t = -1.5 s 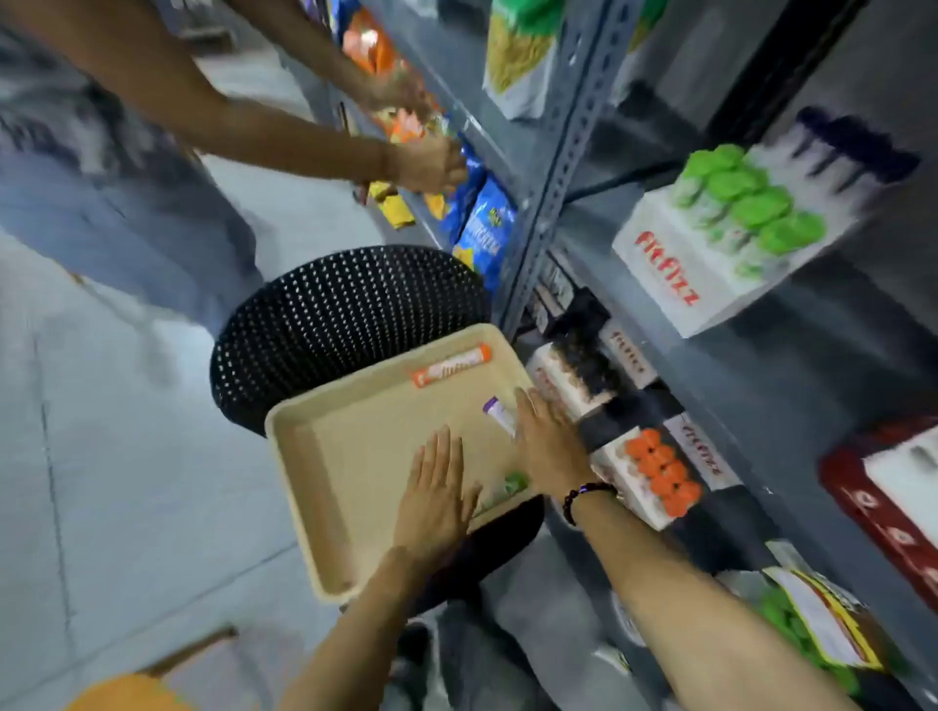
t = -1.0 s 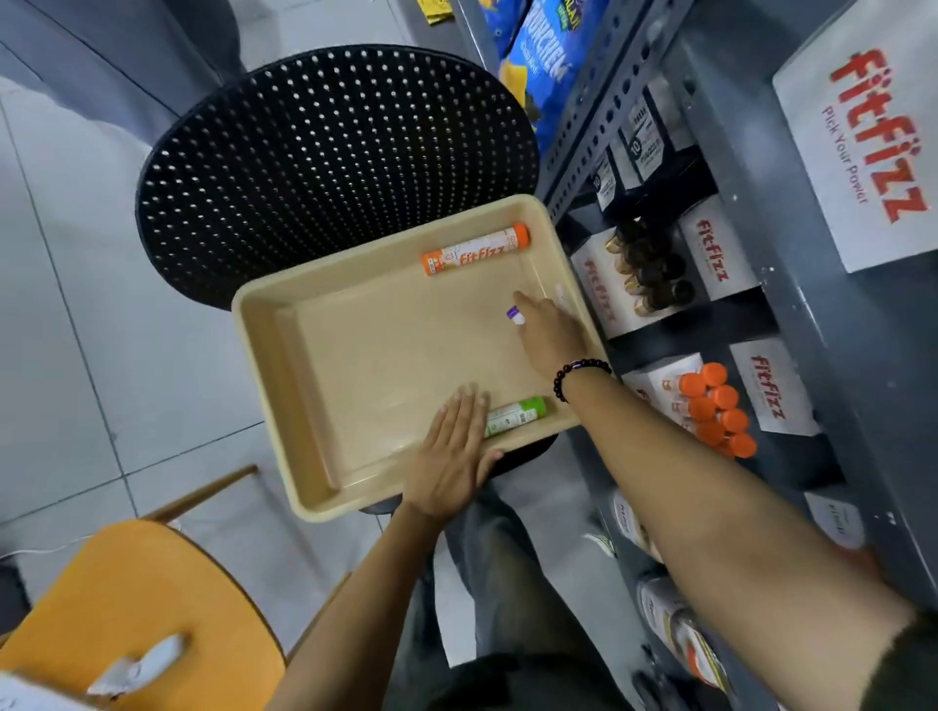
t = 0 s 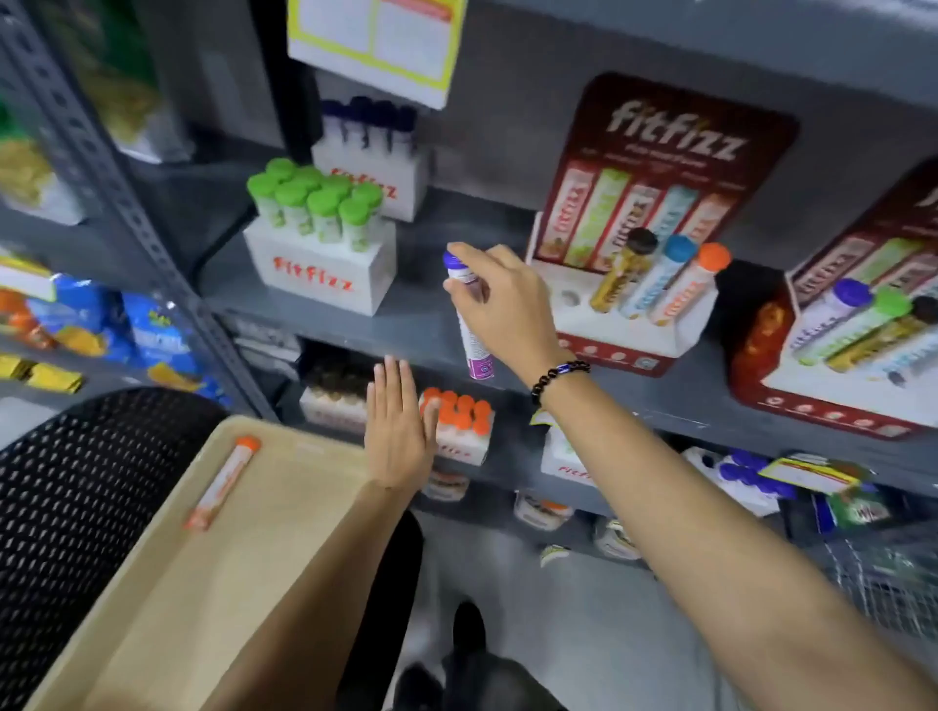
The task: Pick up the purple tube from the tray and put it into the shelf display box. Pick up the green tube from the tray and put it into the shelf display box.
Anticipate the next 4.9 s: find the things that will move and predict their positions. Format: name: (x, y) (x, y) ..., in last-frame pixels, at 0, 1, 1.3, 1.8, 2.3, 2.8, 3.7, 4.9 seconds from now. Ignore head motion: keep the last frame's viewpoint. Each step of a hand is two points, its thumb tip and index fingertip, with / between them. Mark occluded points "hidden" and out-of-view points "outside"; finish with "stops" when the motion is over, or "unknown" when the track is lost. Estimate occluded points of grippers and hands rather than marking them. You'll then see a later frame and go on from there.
purple-capped Fitfizz tube: (469, 315) (578, 241) (577, 237) (562, 248) stops
green-capped Fitfizz tube: hidden hidden hidden hidden hidden hidden (337, 582) (413, 272)
left hand: (433, 390)/(401, 375) (489, 331)/(464, 299) (491, 331)/(466, 299) (490, 331)/(466, 299) (488, 331)/(464, 299) (364, 454)/(334, 450) (321, 608)/(288, 628) (412, 350)/(376, 344)
right hand: (456, 282)/(453, 249) (616, 225)/(576, 207) (596, 220)/(578, 212) (573, 233)/(559, 204) (561, 242)/(565, 179) (382, 345)/(356, 329) (338, 576)/(318, 588) (408, 282)/(397, 216)

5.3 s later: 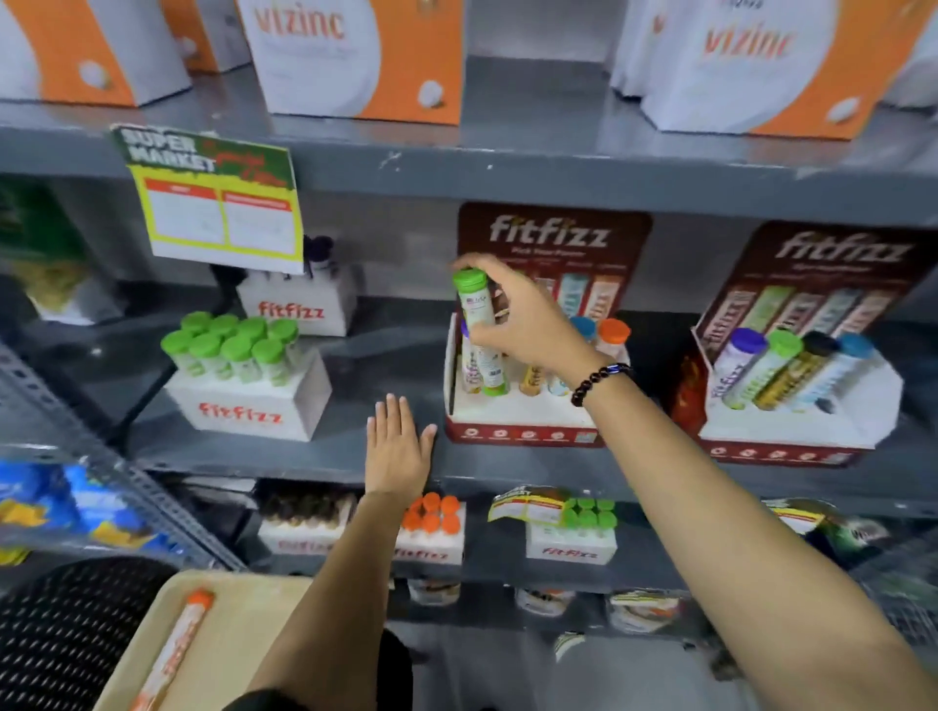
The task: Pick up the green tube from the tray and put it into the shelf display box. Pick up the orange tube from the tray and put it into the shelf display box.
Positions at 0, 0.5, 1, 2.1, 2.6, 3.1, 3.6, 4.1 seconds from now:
green-capped Fitfizz tube: (482, 331) (515, 330) (508, 324) (506, 351) stops
left hand: (431, 422)/(398, 395) (431, 431)/(406, 405) (433, 432)/(407, 403) (436, 434)/(409, 403) (431, 431)/(407, 403) (294, 605)/(282, 615) outside outside
right hand: (472, 333)/(450, 270) (501, 302)/(495, 275) (519, 305)/(495, 272) (522, 337)/(494, 307) (522, 344)/(484, 289) (266, 472)/(231, 467) (208, 609)/(183, 626) (197, 606)/(189, 604)

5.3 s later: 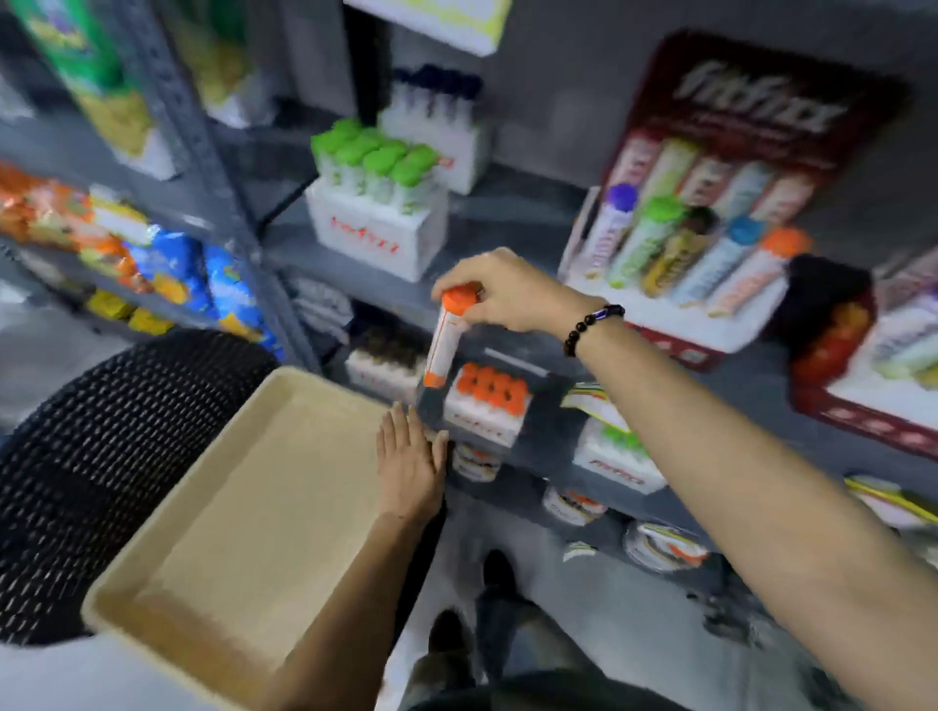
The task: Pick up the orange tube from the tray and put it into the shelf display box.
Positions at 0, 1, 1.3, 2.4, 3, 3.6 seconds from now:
orange-capped Fitfizz tube: (447, 336) outside outside outside outside outside
left hand: (444, 429)/(413, 427) (805, 417)/(768, 372) stops
right hand: (465, 315)/(438, 295) outside outside outside outside outside

